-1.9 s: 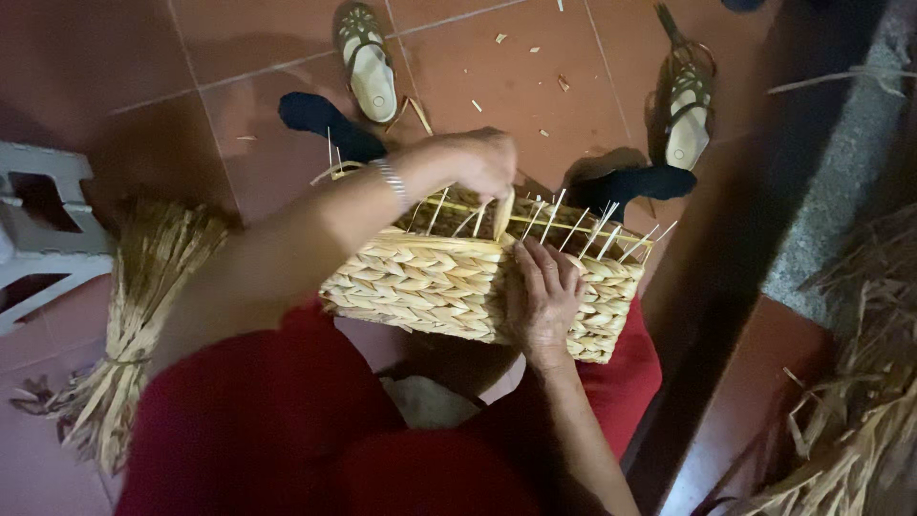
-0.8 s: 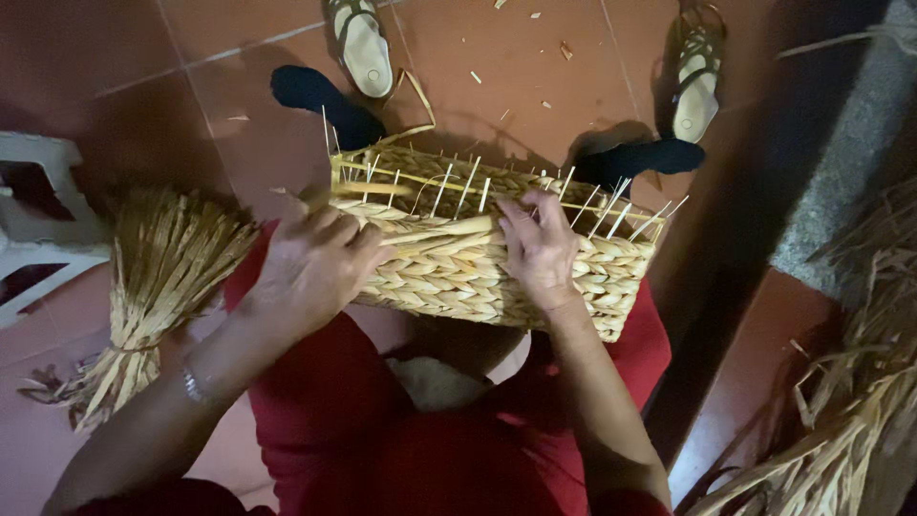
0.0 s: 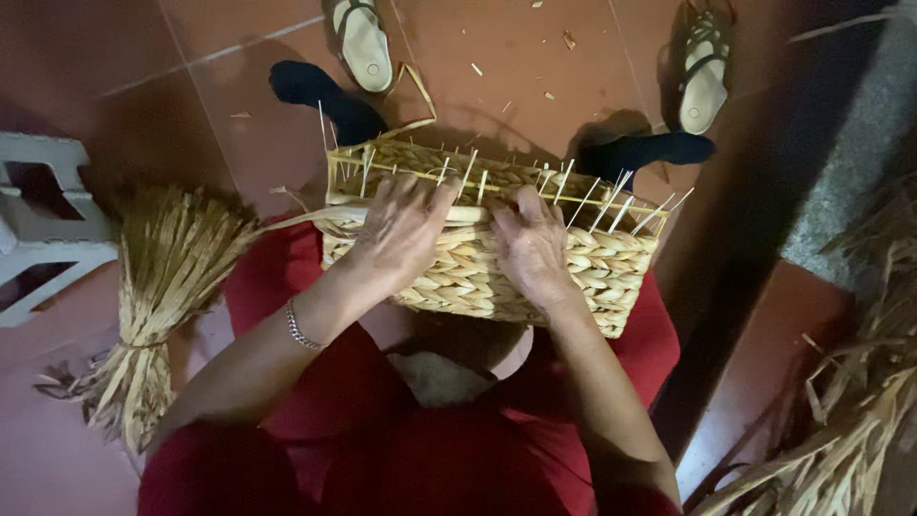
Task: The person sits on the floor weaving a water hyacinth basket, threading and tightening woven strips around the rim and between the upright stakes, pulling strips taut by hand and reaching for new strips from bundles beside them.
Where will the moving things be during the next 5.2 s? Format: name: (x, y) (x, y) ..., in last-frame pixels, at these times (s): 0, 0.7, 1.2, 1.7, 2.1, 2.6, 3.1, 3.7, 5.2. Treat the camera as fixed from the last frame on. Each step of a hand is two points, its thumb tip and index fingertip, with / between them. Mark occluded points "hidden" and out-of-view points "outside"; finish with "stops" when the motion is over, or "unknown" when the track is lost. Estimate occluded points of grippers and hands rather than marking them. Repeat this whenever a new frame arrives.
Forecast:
water hyacinth weaving strands: (387, 216) (396, 207) (397, 223) (387, 242) (381, 253) (377, 251) (377, 245) (397, 201) (431, 151)
left hand: (417, 219)/(453, 179) (424, 215)/(431, 196) (459, 209)/(454, 193) (463, 243)/(456, 244) (479, 246)/(483, 218) (493, 239)/(491, 218) (471, 215)/(476, 194) (435, 252)/(420, 222) (425, 239)/(443, 203)
right hand: (498, 231)/(489, 206) (493, 229)/(492, 220) (485, 231)/(493, 216) (492, 230)/(494, 217) (499, 228)/(489, 209) (482, 236)/(491, 208) (501, 228)/(493, 202) (497, 212)/(495, 195) (510, 213)/(506, 208)

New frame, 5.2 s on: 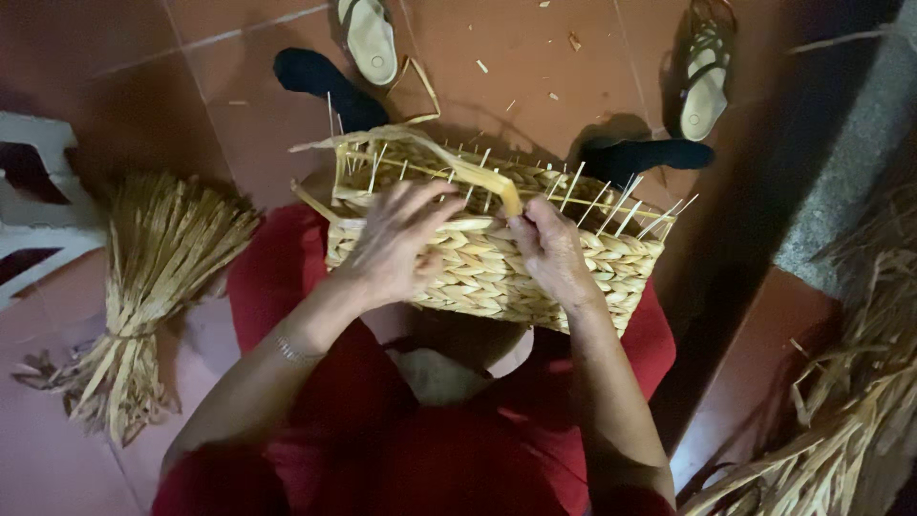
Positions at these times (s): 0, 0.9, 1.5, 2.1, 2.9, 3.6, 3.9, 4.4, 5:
water hyacinth weaving strands: (437, 155) (418, 198) (386, 208) (372, 190) (389, 176) (396, 207) (376, 195) (346, 148) (349, 186)
left hand: (429, 243)/(448, 208) (424, 210)/(420, 181) (343, 236)/(316, 221) (424, 229)/(441, 200) (461, 228)/(468, 228) (385, 210)/(398, 200) (392, 276)/(384, 249) (427, 242)/(437, 216) (452, 207)/(447, 213)
right hand: (514, 219)/(511, 214) (495, 225)/(492, 213) (491, 202)/(488, 202) (481, 220)/(482, 216) (478, 209)/(480, 187) (476, 195)/(494, 190) (473, 201)/(460, 186) (482, 202)/(479, 191) (472, 197)/(467, 186)

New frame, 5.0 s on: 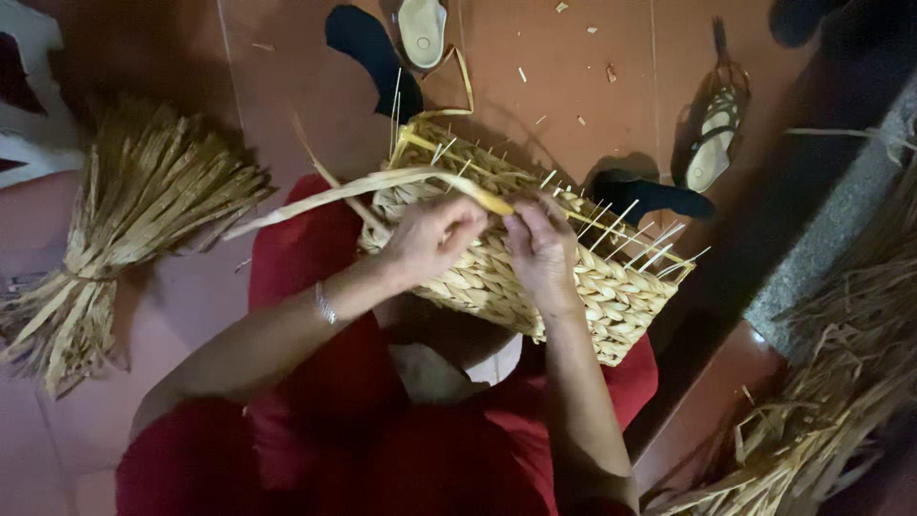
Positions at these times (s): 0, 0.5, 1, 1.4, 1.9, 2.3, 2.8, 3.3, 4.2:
woven water hyacinth basket: (523, 251) (520, 251) (517, 255) (502, 256) (516, 244) stops
water hyacinth weaving strands: (387, 179) (381, 177) (363, 172) (365, 204) (392, 153) (388, 133) (363, 150) (370, 173) (353, 100)
left hand: (483, 220)/(476, 224) (411, 184)/(400, 183) (422, 245)/(409, 213) (374, 216)/(340, 194) (454, 252)/(469, 235) (480, 182)/(485, 176) (456, 215)/(458, 215) (386, 187)/(381, 191) (439, 200)/(445, 180)
right hand: (507, 216)/(507, 205) (492, 208)/(494, 203) (462, 197)/(469, 189) (451, 236)/(454, 209) (488, 210)/(490, 200) (495, 205)/(496, 201) (486, 201)/(474, 182) (476, 186)/(478, 185) (472, 187)/(471, 172)

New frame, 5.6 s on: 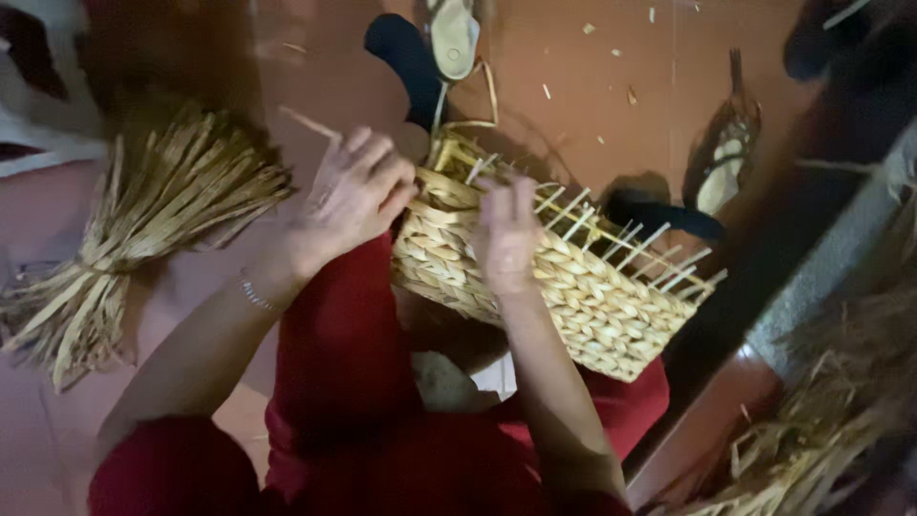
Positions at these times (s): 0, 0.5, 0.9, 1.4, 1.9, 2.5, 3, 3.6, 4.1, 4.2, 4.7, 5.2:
woven water hyacinth basket: (545, 265) (546, 266) (549, 265) (549, 267) (550, 265) (513, 270) (534, 265) (557, 254) (561, 244) stops
water hyacinth weaving strands: (394, 169) (407, 131) (481, 113) (392, 107) (363, 170) (414, 215) (399, 270) (336, 224) (376, 190) (373, 190) (370, 183) (366, 198)
left hand: (414, 193)/(399, 183) (435, 182)/(432, 174) (475, 172)/(473, 173) (453, 178)/(460, 161) (424, 162)/(419, 160) (426, 180)/(419, 163) (412, 218)/(409, 200) (318, 232)/(324, 209) (441, 238)/(447, 215) (441, 241)/(443, 214) (429, 169)/(435, 164) (417, 162)/(411, 155)
right hand: (490, 186)/(480, 166) (474, 197)/(472, 188) (490, 195)/(493, 184) (470, 207)/(459, 170) (480, 184)/(486, 176) (630, 337)/(646, 323) (651, 298)/(680, 283) (431, 245)/(431, 209) (443, 238)/(456, 222) (437, 238)/(452, 221) (422, 224)/(438, 218) (461, 207)/(474, 200)

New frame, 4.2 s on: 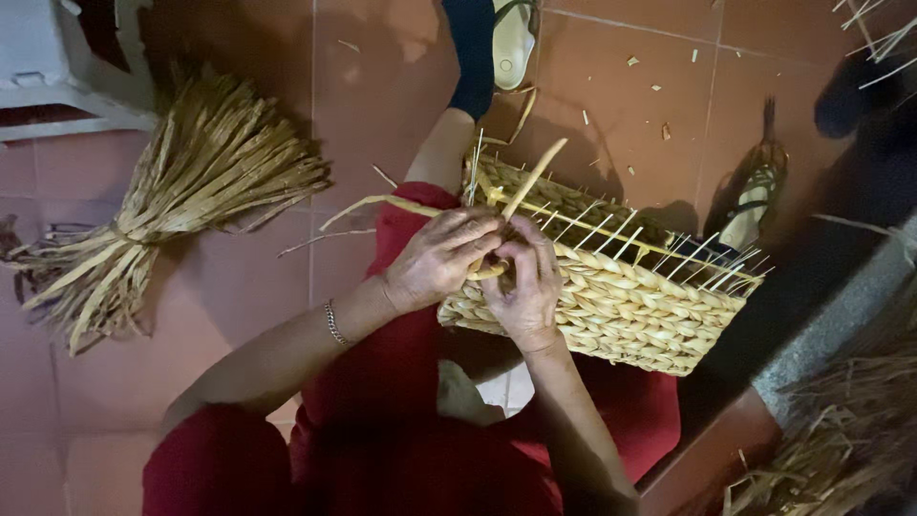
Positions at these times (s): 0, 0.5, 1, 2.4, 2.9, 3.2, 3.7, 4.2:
woven water hyacinth basket: (595, 280) (595, 280) (593, 279) (551, 342) stops
water hyacinth weaving strands: (458, 218) (455, 209) (453, 227) hidden hidden hidden hidden (432, 303)
left hand: (489, 265)/(495, 239) (485, 193)/(490, 188) (476, 185)/(469, 176) (445, 270)/(448, 256) unknown
right hand: (484, 261)/(504, 247) (471, 245)/(490, 242) (515, 234)/(529, 230) outside outside outside outside outside

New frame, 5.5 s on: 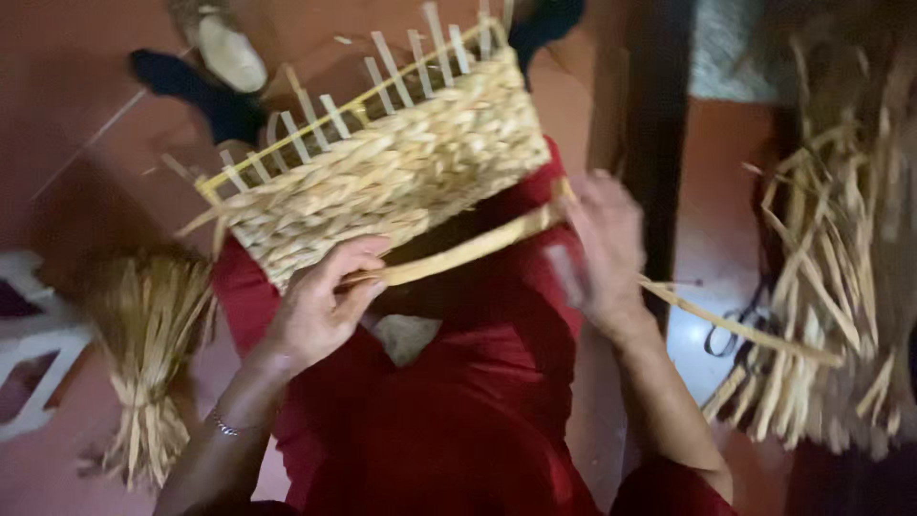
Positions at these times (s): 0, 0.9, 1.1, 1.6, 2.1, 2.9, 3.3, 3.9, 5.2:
long dried water hyacinth strip: (516, 232) (441, 260) (456, 244) (461, 262) (462, 253) (474, 255) (482, 245) (490, 232) (421, 245)
left hand: (376, 287)/(378, 249) (301, 273)/(305, 233) (355, 287)/(345, 265) (334, 262)/(330, 238) (347, 282)/(357, 291) (370, 295)/(365, 286) (404, 318)/(396, 264) (406, 293)/(395, 262) (357, 266)/(358, 247)
right hand: (560, 241)/(570, 203) (411, 268)/(404, 256) (433, 245)/(430, 240) (410, 273)/(408, 265) (409, 260)/(408, 253) (427, 268)/(432, 272) (418, 268)/(414, 261) (423, 269)/(414, 256) (437, 257)/(417, 229)

